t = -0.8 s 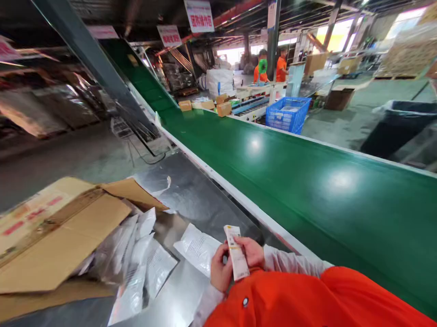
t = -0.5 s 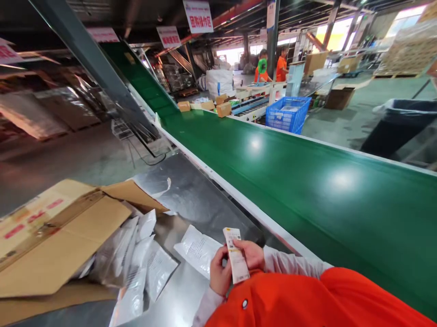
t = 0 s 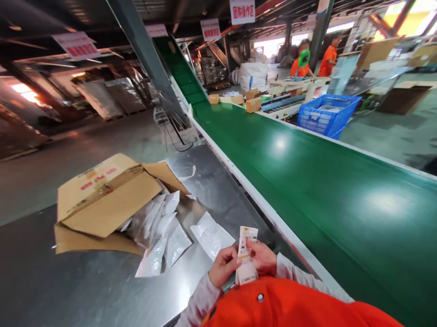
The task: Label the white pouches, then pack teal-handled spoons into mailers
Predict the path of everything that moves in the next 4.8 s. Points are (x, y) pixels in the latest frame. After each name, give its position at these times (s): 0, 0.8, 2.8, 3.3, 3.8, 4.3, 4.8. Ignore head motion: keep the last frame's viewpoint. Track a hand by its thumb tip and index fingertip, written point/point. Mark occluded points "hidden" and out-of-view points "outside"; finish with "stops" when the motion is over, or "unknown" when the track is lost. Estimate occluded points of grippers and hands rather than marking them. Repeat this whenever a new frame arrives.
stack of shipping labels: (247, 254) (297, 195) (312, 249) (305, 249) (309, 257) (310, 256) (297, 255)
yellow rubber band: hidden (199, 182) (255, 238) (247, 244) (250, 241) (253, 243) (256, 248)
left hand: (242, 262)/(233, 266) (193, 192)/(203, 200) (258, 243)/(255, 239) (252, 250)/(245, 255) (256, 247)/(252, 243) (259, 248)/(254, 245) (261, 252)/(255, 249)
right hand: (246, 240)/(242, 247) (297, 186)/(297, 188) (286, 222)/(281, 233) (318, 231)/(281, 268) (295, 241)/(289, 279) (295, 255)/(291, 279) (272, 258)/(269, 265)

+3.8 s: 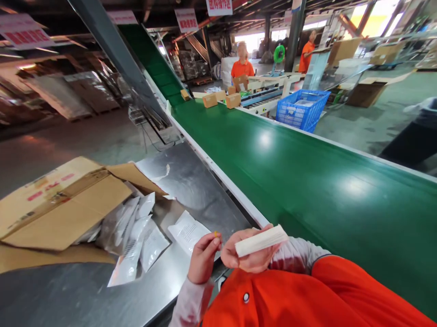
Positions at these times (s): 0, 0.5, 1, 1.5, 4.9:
stack of shipping labels: (261, 241) (262, 240) (259, 241) (266, 226) (267, 233)
yellow rubber band: (216, 234) (219, 236) (221, 240) (225, 241) hidden
left hand: (220, 238)/(219, 236) (222, 239)/(221, 237) (224, 243)/(223, 241) (227, 243)/(227, 244) unknown
right hand: (252, 228)/(239, 264) (250, 241)/(241, 263) (235, 247)/(233, 254) (243, 212)/(239, 222) (263, 225)/(260, 231)

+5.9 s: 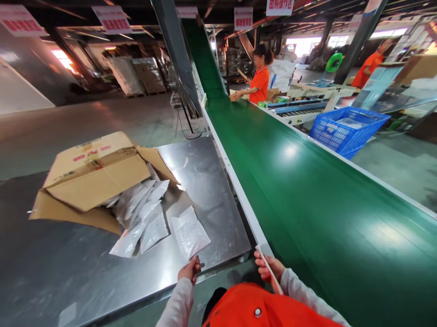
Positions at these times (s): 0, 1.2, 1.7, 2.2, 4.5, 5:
stack of shipping labels: (269, 270) (270, 271) (269, 261) (195, 229) hidden (253, 201)
white pouch: (190, 233) (190, 233) (190, 233) (187, 234) (238, 207) (238, 207)
white pouch: hidden hidden hidden hidden (220, 220) (212, 224)
right hand: (265, 255)/(259, 258) (264, 255)/(260, 258) (261, 256)/(265, 258) (185, 227)/(193, 222) unknown

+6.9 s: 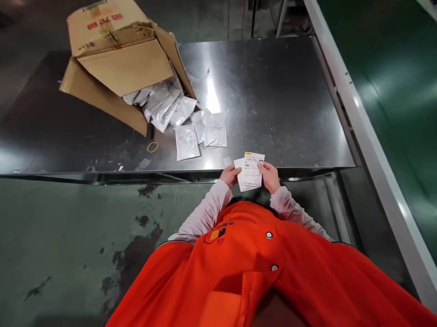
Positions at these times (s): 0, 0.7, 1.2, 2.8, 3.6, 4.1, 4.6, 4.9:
stack of shipping labels: (250, 171) (213, 195) (207, 193) hidden (205, 167) (194, 145) (201, 151) (199, 147)
white pouch: (215, 129) (215, 129) (215, 129) (215, 129) (215, 125) (235, 117) stops
white pouch: (199, 124) (199, 124) (199, 124) (199, 124) (199, 124) (199, 124) (199, 123) (212, 130)
printed shipping label: hidden hidden hidden (214, 124) (214, 121) (237, 117) stops
left hand: (244, 168)/(241, 166) (204, 173)/(204, 175) (206, 187)/(205, 186) unknown
right hand: (256, 162)/(256, 164) (212, 184)/(216, 187) (204, 186)/(210, 187) (222, 122)/(225, 123) (210, 138)/(207, 131) (195, 147)/(195, 152) (200, 133)/(198, 128) (208, 140)/(208, 141)

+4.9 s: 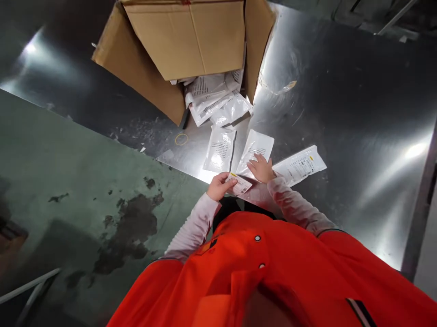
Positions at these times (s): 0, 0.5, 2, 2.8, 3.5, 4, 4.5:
stack of shipping labels: (238, 183) (249, 190) (225, 195) (218, 193) (206, 202) (200, 192) (187, 190)
white pouch: (256, 153) (268, 150) stops
white pouch: (220, 149) (220, 149) (220, 149) (220, 149) (221, 150) (327, 150) (327, 150)
printed shipping label: hidden (250, 182) (270, 149) stops
printed shipping label: hidden hidden (232, 179) (226, 166) (222, 148) (327, 150) (327, 150)
left hand: (240, 181)/(235, 180) (256, 194)/(252, 185) (227, 196)/(227, 190) (223, 188)/(223, 182) (206, 211)/(209, 209) (201, 201)/(205, 198) (190, 201)/(194, 196)
right hand: (247, 163)/(246, 160) (252, 179)/(253, 180) (221, 190)/(221, 180) (221, 159)/(224, 158) (206, 159)/(206, 147) (246, 136)/(241, 128) (217, 158)/(211, 152)

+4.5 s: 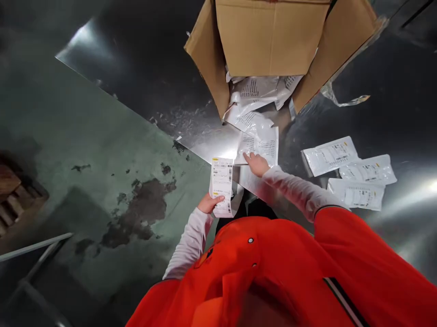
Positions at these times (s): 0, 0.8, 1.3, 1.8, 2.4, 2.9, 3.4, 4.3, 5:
stack of shipping labels: (222, 186) (234, 183) (245, 184) (254, 190) (252, 192) (239, 187) (225, 181) (225, 185) (248, 172)
white pouch: (251, 124) (247, 134) (244, 167) (244, 167) (244, 167) (250, 166) (331, 150) (340, 152) (340, 152)
white pouch: (262, 147) (267, 178) (267, 178) (267, 178) (267, 178) (267, 178) (267, 178) (266, 167) (281, 172)
white pouch: hidden hidden hidden hidden hidden hidden (244, 156) (248, 172) (238, 155)
printed shipping label: hidden hidden hidden (254, 183) (247, 159) (249, 162) (327, 147) (343, 150) (343, 150)
left hand: (226, 198)/(225, 193) (238, 197)/(237, 190) (247, 201)/(245, 195) (255, 187)/(250, 192) (261, 196)/(257, 195) unknown
right hand: (251, 159)/(244, 152) (259, 136)/(260, 131) (245, 194)/(245, 178) (255, 184)/(254, 182) (246, 148)/(247, 140) (243, 162)/(251, 152) (310, 150)/(325, 138) (255, 177)/(268, 164) (280, 183)/(283, 174)

